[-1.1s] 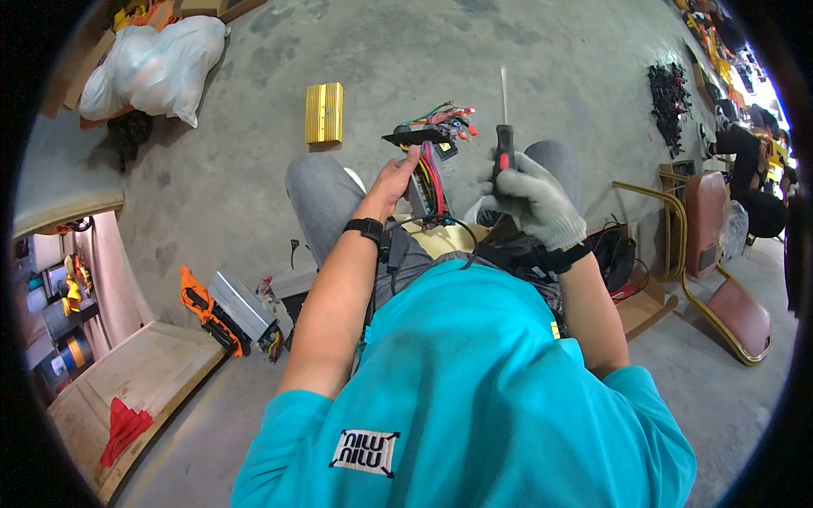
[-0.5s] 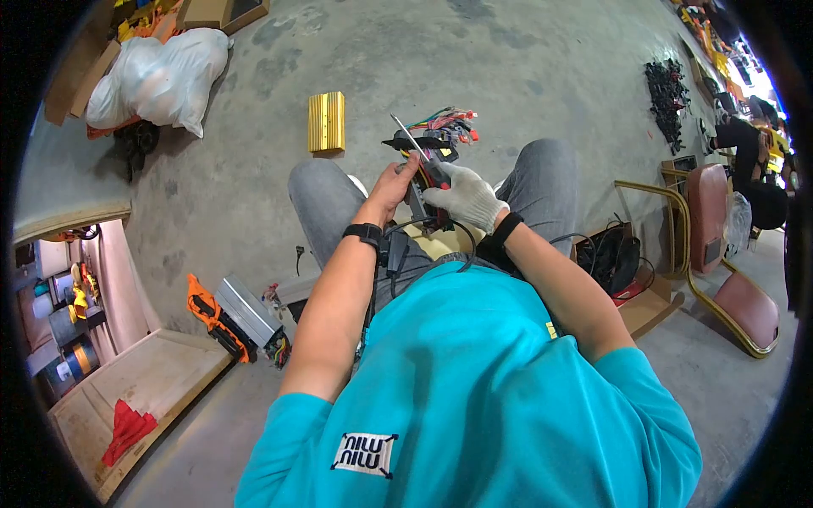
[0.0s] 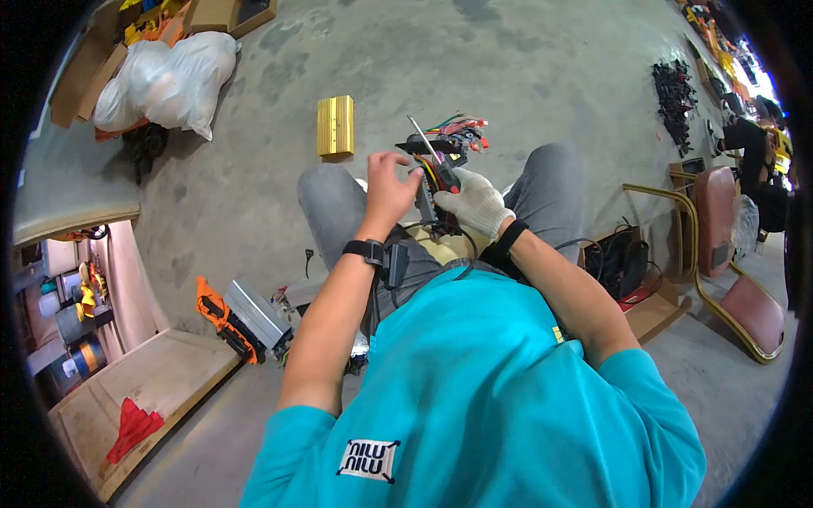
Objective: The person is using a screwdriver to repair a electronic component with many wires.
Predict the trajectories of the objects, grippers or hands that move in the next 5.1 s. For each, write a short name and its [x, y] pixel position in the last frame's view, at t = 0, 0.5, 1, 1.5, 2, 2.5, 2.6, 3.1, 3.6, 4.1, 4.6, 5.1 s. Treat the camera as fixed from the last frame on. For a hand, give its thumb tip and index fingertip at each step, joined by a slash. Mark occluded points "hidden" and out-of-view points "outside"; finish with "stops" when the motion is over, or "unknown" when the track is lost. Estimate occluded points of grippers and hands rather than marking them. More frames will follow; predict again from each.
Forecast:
left hand: [418, 170]/[398, 160] [428, 191]/[427, 175] [426, 189]/[425, 177] [427, 188]/[426, 176] [436, 184]/[432, 171] [431, 185]/[431, 170] [431, 182]/[430, 170] [394, 170]/[388, 175] [400, 164]/[402, 176] [413, 148]/[436, 160] [423, 156]/[434, 167] [415, 154]/[435, 168]

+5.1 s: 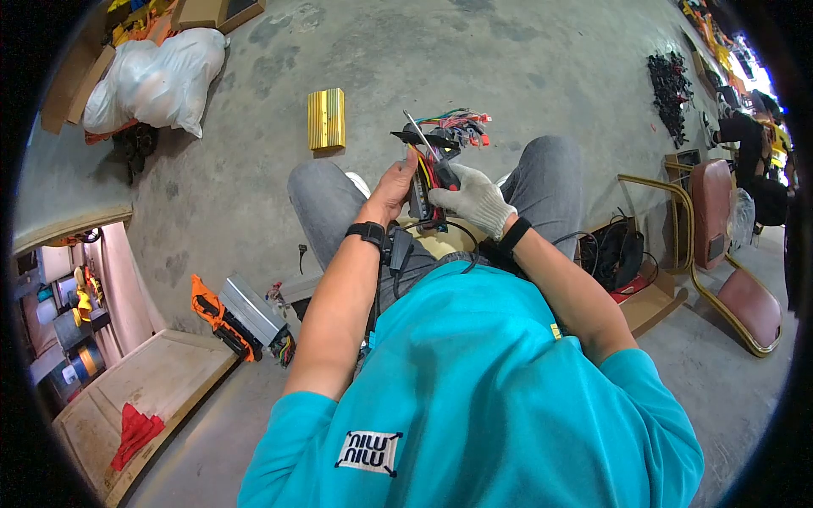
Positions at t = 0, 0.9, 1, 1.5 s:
left hand: [408, 148]/[429, 161] [414, 146]/[431, 161] [414, 146]/[429, 161] [432, 163]/[427, 165]

